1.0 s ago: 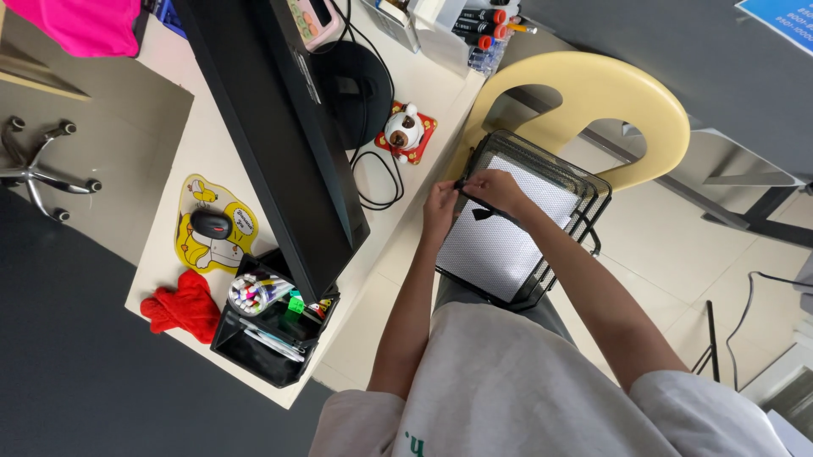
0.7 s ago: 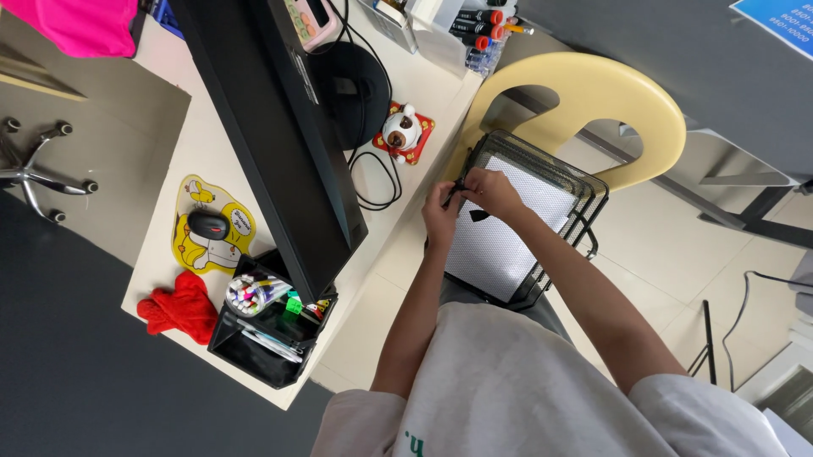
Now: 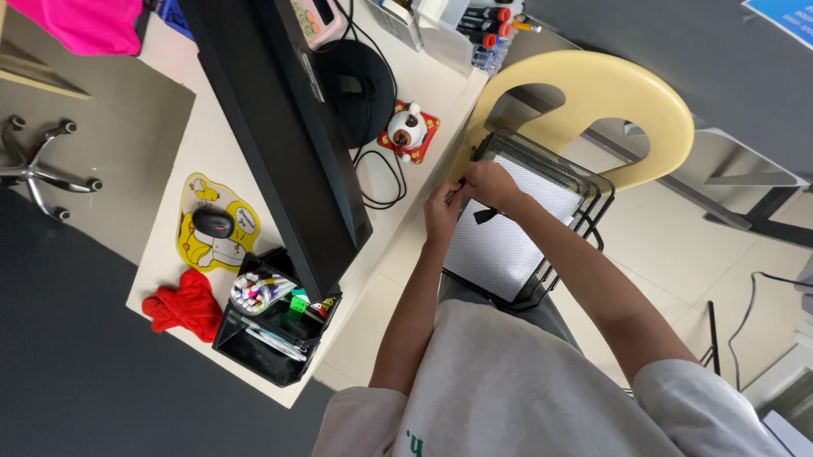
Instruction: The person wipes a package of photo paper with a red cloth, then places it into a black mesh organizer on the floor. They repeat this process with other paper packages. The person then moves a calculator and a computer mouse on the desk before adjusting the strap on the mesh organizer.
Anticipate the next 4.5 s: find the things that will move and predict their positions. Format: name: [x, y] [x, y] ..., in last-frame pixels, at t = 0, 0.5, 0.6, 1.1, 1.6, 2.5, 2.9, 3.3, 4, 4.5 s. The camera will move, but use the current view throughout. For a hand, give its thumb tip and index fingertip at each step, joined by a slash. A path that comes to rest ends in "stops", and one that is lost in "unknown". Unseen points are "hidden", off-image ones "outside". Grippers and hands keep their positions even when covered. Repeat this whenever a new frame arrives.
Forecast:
black strap: [493, 209] [514, 214] [514, 215] [518, 216] [547, 225] [538, 229] [566, 234] [564, 228] [572, 235] [552, 231]
left hand: [462, 190]/[458, 187] [463, 185]/[458, 177] [466, 184]/[460, 178] [471, 182]/[466, 174] [572, 242]/[579, 233] [615, 269]/[615, 267] [626, 267]/[630, 266] [615, 255]/[630, 256] [583, 275]/[586, 272] [585, 254]/[584, 255]
right hand: [464, 190]/[472, 182] [479, 191]/[480, 185] [477, 188]/[478, 186] [485, 192]/[488, 188] [624, 239]/[623, 233] [583, 268]/[583, 259] [611, 270]/[630, 267] [612, 266]/[629, 268] [620, 271]/[638, 265] [612, 271]/[625, 266]

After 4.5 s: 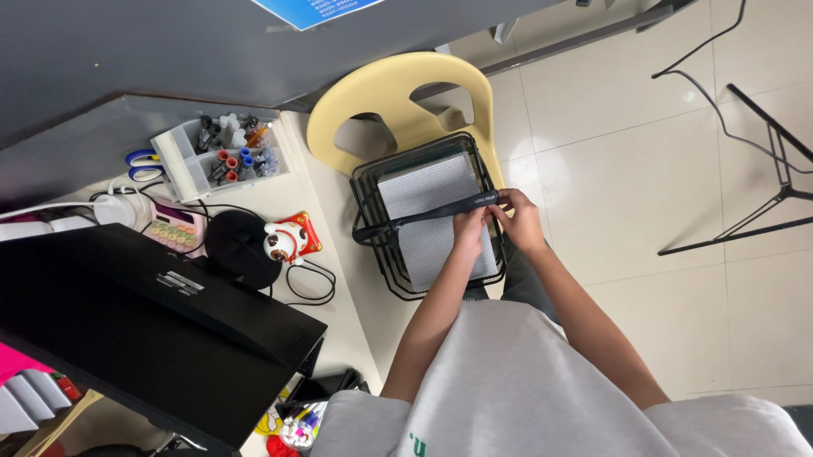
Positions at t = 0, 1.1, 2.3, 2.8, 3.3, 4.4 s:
black mesh tray organizer: [429, 218] [429, 218] [429, 218] [439, 223] [437, 223] [465, 292]
black strap: [432, 213] [427, 223] [432, 222] [431, 221] [428, 221] [452, 303]
left hand: [484, 200]/[486, 200] [385, 230]/[400, 224] [384, 233]/[393, 226] [364, 241]/[373, 244] [366, 247]/[360, 239] [393, 340]/[385, 329]
right hand: [492, 206]/[499, 193] [439, 235]/[432, 216] [484, 214]/[473, 202] [491, 201]/[485, 215] [491, 193]/[484, 206] [516, 266]/[515, 274]

